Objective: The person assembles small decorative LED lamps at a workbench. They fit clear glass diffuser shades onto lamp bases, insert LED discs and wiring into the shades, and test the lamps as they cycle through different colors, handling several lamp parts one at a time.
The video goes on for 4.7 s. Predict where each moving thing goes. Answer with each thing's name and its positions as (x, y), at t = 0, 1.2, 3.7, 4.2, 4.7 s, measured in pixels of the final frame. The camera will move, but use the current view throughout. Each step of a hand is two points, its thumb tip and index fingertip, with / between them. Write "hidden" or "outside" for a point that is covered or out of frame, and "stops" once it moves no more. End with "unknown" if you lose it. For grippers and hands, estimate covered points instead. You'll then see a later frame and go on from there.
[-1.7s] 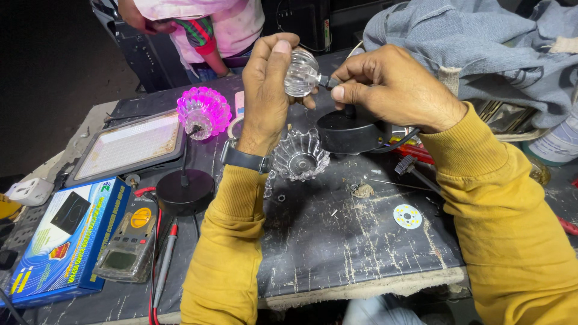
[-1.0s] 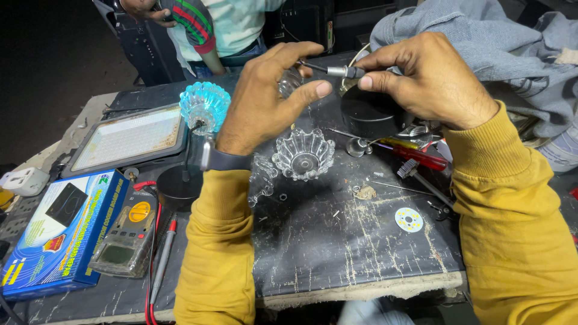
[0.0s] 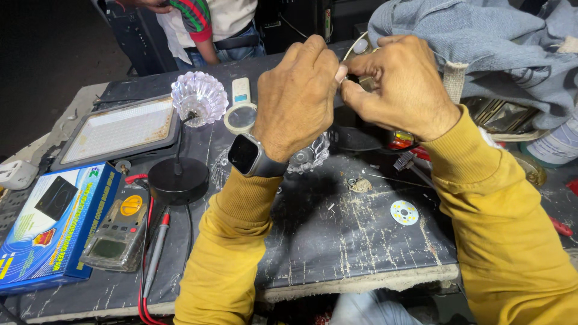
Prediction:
black lamp base with bent stem and loose wires: (357, 131) (348, 125) hidden hidden (434, 99)
left hand: (341, 70)/(329, 69) (330, 78)/(319, 76) (338, 123)/(328, 94) (354, 136)/(348, 109) (347, 135)/(336, 105)
right hand: (345, 83)/(344, 75) (332, 87)/(328, 82) unknown

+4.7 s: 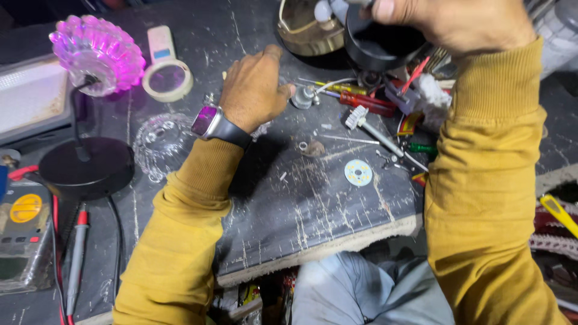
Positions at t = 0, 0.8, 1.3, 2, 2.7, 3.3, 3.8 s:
black lamp base with bent stem and loose wires: (381, 38) (379, 42) (378, 39) (362, 41) (345, 61) (333, 65) (337, 72)
small ribbed clear glass globe: hidden (273, 90) (276, 90) (265, 31) (283, 38) (287, 34) (289, 39)
left hand: (291, 90)/(275, 55) (261, 162)/(223, 67) (291, 104)/(271, 53) (266, 49)/(264, 1) (281, 63)/(277, 13) (301, 68)/(269, 4) (298, 62)/(277, 21)
right hand: (370, 11)/outside (363, 13)/(362, 10) (361, 15)/outside (340, 30)/(335, 13) (316, 48)/(319, 23) (319, 43)/(317, 24) (322, 36)/(333, 27)

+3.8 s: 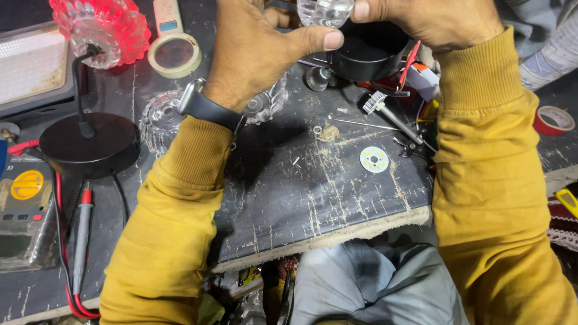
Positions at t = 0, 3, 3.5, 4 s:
black lamp base with bent stem and loose wires: (368, 50) (320, 37) (304, 32) (280, 23)
small ribbed clear glass globe: (325, 9) hidden hidden outside
LED disc on finned heat sink with metal rod: (382, 109) (382, 109) (365, 103) (390, 83)
left hand: (332, 36)/outside (247, 8)/(234, 7) unknown
right hand: (357, 9)/outside (403, 46)/(407, 12) (357, 120)/(361, 85) (381, 106)/(390, 41)

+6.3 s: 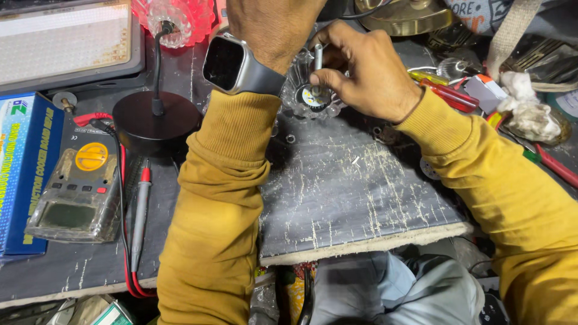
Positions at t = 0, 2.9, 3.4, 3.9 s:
left hand: (306, 11)/outside outside outside outside
right hand: (313, 73)/(321, 43) outside (400, 232)/(387, 214) (242, 27)/outside

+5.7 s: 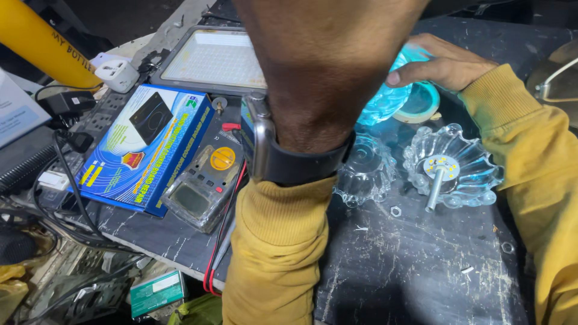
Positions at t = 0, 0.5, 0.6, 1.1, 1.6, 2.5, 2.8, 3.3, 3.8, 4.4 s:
lit color-changing lamp with glass flower shade and black base: (384, 95) (397, 103) (394, 102) (354, 82) (374, 116) stops
right hand: (390, 81)/(389, 50) (392, 79)/(378, 41) (393, 77)/(379, 41) (395, 64)/(385, 34) outside outside outside outside outside outside

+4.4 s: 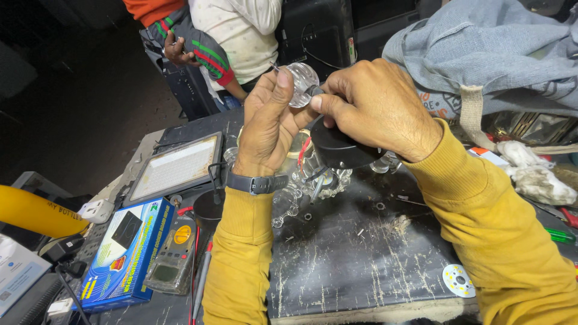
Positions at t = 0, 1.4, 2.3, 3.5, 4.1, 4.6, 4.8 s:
black lamp base with bent stem and loose wires: (343, 144) (383, 134) (386, 124) (383, 162) (352, 140) (344, 114) (335, 112)
small ribbed clear glass globe: (300, 85) (310, 102) (270, 94) (307, 92) (315, 90) (304, 70) (304, 60)
left hand: (283, 73)/(298, 73) (324, 132)/(311, 74) (301, 89)/(254, 71) (318, 104)/(300, 67) (329, 104)/(304, 55) (301, 83)/(250, 39) (292, 78)/(240, 48)
right hand: (315, 102)/(328, 108) (351, 109)/(359, 110) (365, 105)/(377, 94) (350, 111)/(379, 117) (326, 102)/(345, 85) (327, 81)/(329, 71) (325, 76)/(333, 60)

